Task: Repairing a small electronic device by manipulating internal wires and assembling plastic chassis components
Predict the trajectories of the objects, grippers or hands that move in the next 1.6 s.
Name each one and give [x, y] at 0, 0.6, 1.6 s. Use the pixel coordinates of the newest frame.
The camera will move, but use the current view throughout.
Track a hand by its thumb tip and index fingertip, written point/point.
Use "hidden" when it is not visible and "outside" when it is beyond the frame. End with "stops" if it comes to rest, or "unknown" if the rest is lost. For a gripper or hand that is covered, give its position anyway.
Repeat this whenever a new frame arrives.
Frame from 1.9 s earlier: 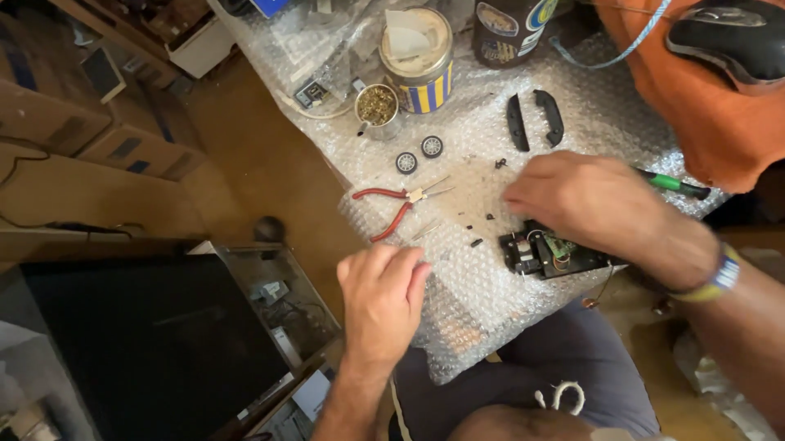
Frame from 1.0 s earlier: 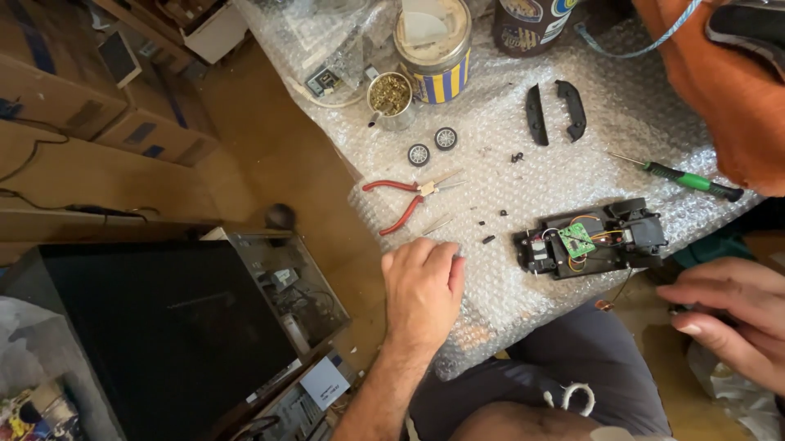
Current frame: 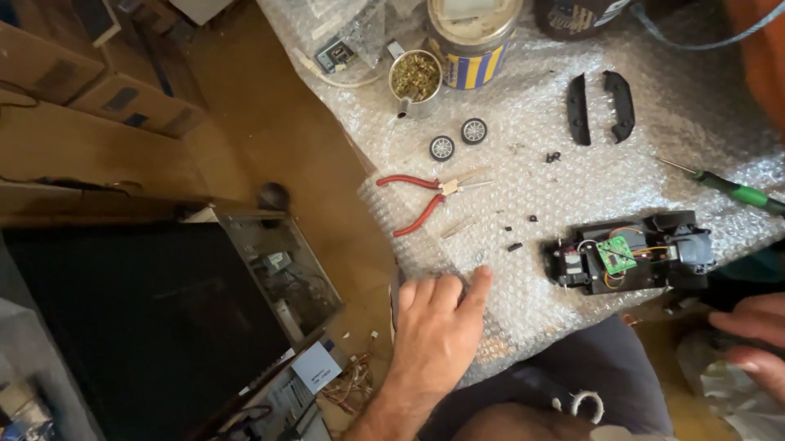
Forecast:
left hand: [466, 292]/[487, 271] [471, 303]/[478, 258] [459, 263]/[454, 245]
right hand: [744, 351]/[717, 314] [734, 360]/[710, 327] [694, 388]/[679, 358]

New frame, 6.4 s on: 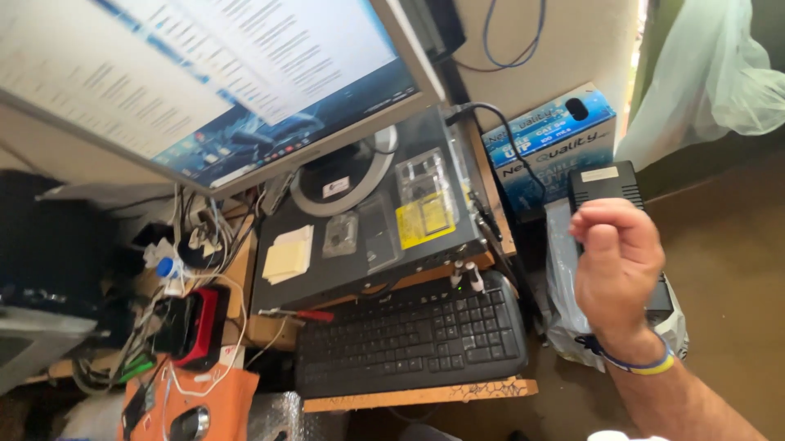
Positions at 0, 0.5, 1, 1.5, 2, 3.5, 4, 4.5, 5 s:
right hand: [597, 225]/[584, 216] outside outside outside outside outside outside outside outside

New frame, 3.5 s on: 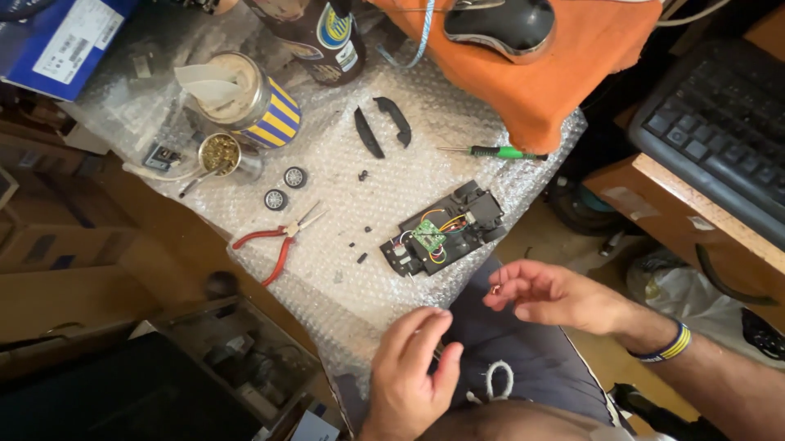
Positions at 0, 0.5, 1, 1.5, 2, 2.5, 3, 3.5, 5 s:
black toy car chassis with green circuit board and wires: [443, 232] [443, 232] [443, 232] [443, 232] [446, 235] [449, 239] [450, 245] [451, 250] [456, 251]
left hand: [453, 343]/[446, 316] [491, 320]/[485, 291] [403, 289]/[379, 265] [404, 279]/[382, 248] [416, 278]/[383, 243] [418, 281]/[387, 249] [426, 291]/[387, 260] [438, 290]/[390, 257] [451, 277]/[399, 245]
right hand: [517, 315]/[492, 284] [521, 307]/[497, 276] [537, 253]/[527, 224] [519, 244]/[514, 232] [514, 235]/[510, 245] [508, 239]/[509, 253] [519, 230]/[511, 238] [519, 245]/[500, 248] [516, 244]/[500, 251]

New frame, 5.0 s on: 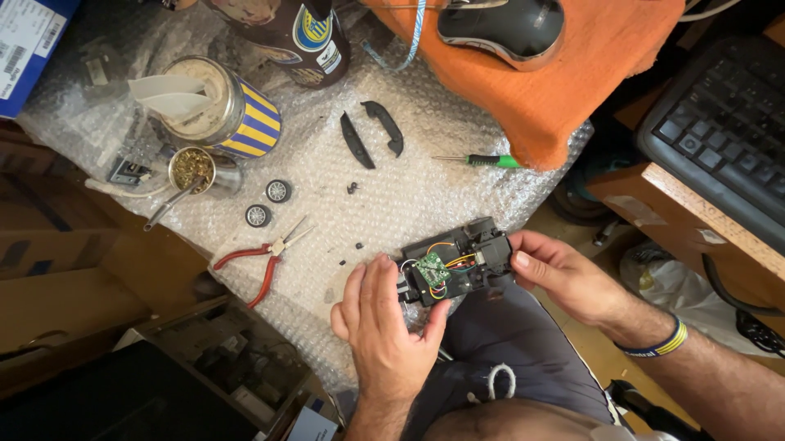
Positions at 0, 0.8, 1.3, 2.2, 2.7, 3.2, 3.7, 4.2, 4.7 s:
black toy car chassis with green circuit board and wires: [451, 266] [452, 280] [462, 341] [503, 399] [507, 424] outside outside outside outside
left hand: [448, 299]/[391, 265] [452, 315]/[386, 271] [459, 384]/[349, 367] outside/[430, 372] outside/[430, 414] outside outside outside/[419, 440] outside/[372, 382]
right hand: [516, 258]/[498, 263] [521, 270]/[496, 255] [554, 282]/[523, 277] [590, 266]/[521, 271] [568, 196]/[503, 224] outside outside outside outside/[557, 292]

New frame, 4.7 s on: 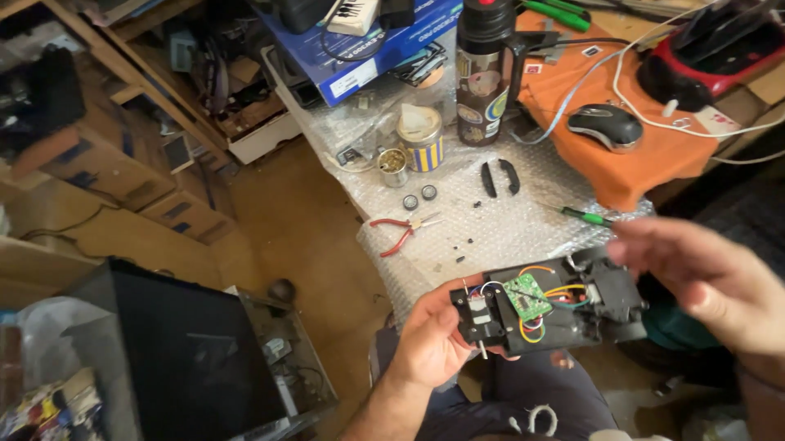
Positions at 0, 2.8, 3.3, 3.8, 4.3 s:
black toy car chassis with green circuit board and wires: [546, 304] [512, 325] [508, 317] [507, 319] [521, 375]
left hand: [453, 315]/[486, 283] [509, 362]/[520, 332] [513, 357]/[509, 360] [511, 362]/[517, 352] [494, 366]/[512, 337]

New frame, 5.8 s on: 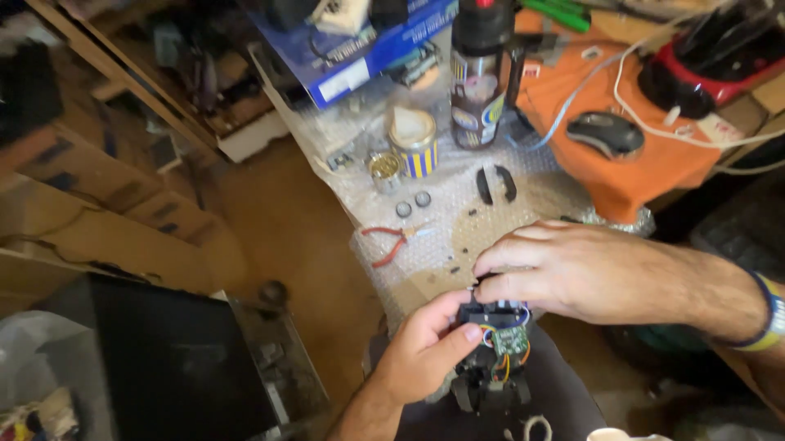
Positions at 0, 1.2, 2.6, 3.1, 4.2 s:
black toy car chassis with green circuit board and wires: [494, 345] [496, 332] [508, 362] [508, 370] [509, 380]
left hand: [479, 328]/[491, 297] [476, 315]/[491, 276] [485, 341]/[500, 302] [490, 347]/[505, 308] [500, 353]/[514, 323]
right hand: [512, 304]/[480, 297] [543, 296]/[531, 268] [559, 322]/[571, 285] [562, 347]/[542, 307] [545, 340]/[508, 312]

